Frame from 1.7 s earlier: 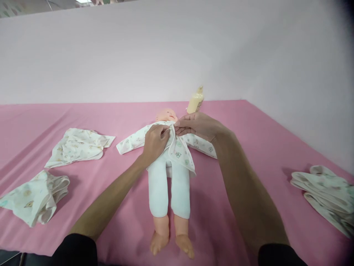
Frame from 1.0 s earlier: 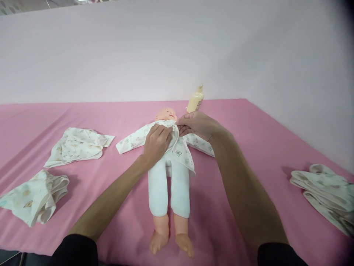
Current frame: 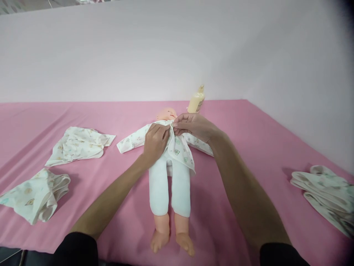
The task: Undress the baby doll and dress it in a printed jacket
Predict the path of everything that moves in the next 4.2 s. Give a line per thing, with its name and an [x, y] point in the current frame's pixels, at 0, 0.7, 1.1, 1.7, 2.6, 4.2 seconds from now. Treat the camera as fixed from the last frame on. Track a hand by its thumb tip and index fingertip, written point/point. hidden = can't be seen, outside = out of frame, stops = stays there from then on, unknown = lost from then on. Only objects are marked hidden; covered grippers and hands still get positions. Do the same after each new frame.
left hand: [168, 129]/[172, 130] [165, 126]/[166, 129] [168, 128]/[164, 134] [166, 132]/[166, 131] [164, 136]/[163, 135] [154, 170]/[165, 165]
right hand: [172, 126]/[174, 126] [165, 125]/[168, 127] [170, 130]/[172, 129] [171, 131]/[175, 131] [170, 160]/[173, 148] [184, 170]/[183, 176]

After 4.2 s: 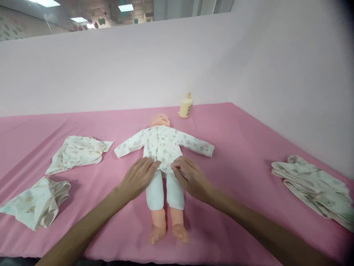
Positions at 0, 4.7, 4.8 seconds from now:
left hand: [150, 169]/[159, 164] outside outside
right hand: [176, 167]/[175, 172] [200, 260]/[186, 258] [248, 197]/[237, 181]

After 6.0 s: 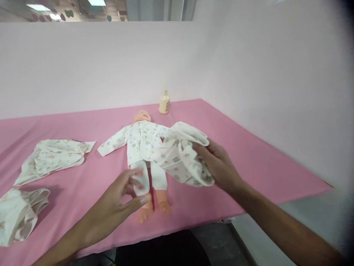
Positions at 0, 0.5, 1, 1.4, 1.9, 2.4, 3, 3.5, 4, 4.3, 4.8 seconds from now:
white printed baby jacket: [144, 140] [144, 140] [144, 140] [144, 140] [144, 140] [144, 140] [144, 140] [144, 140] [144, 140] [144, 140] [141, 133]
white baby pants with green prints: [183, 154] [161, 161] [152, 143] [126, 169] [135, 167] [143, 171] [148, 176] [211, 164] stops
left hand: [146, 194]/[143, 172] [144, 152]/[145, 153] [102, 126]/[102, 125] [128, 121]/[123, 128] [127, 118]/[129, 105] [167, 180]/[175, 147] [151, 154]/[154, 135] [128, 159]/[132, 154] [126, 145]/[130, 147] [131, 137]/[136, 142] [137, 131]/[141, 134]
right hand: [192, 143]/[186, 140] [172, 146]/[170, 150] [219, 134]/[226, 146] [195, 153]/[206, 171] [137, 212]/[152, 172] [153, 166]/[154, 167] [146, 157]/[159, 162] [218, 127]/[223, 144] unknown

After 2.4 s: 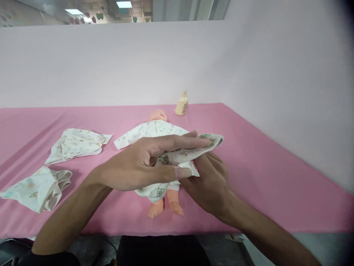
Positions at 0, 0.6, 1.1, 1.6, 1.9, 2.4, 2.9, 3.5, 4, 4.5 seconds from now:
baby doll: [161, 157] [161, 157] [161, 157] [161, 157] [161, 157] [161, 153] [158, 143] [155, 132] stops
white printed baby jacket: [159, 131] [159, 131] [159, 131] [159, 131] [159, 131] [161, 127] [157, 122] [154, 119] [154, 122] [155, 122]
white baby pants with green prints: [169, 164] [166, 172] [234, 171] [231, 173] stops
left hand: [199, 175]/[209, 143] [173, 151]/[175, 132] [145, 153]/[148, 150] [142, 141]/[145, 143] [147, 134]/[151, 139] [154, 128]/[156, 132] unknown
right hand: [175, 162]/[176, 163] [166, 153]/[177, 160] [247, 132]/[251, 151] unknown

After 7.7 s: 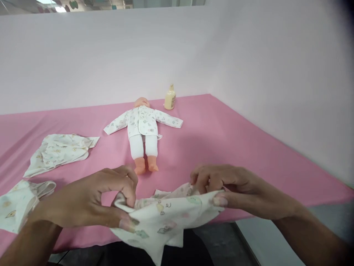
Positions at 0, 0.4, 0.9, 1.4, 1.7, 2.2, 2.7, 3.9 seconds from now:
white baby pants with green prints: [166, 217] [161, 216] [164, 221] [159, 215] [155, 216] [157, 212] stops
left hand: [127, 224]/[128, 211] [111, 235]/[117, 216] unknown
right hand: [213, 202]/[222, 207] [210, 202]/[211, 198] [228, 210]/[221, 203] [205, 206]/[217, 208] [205, 191]/[212, 198] [201, 183]/[212, 183] [199, 180]/[195, 179] [193, 186]/[192, 189]

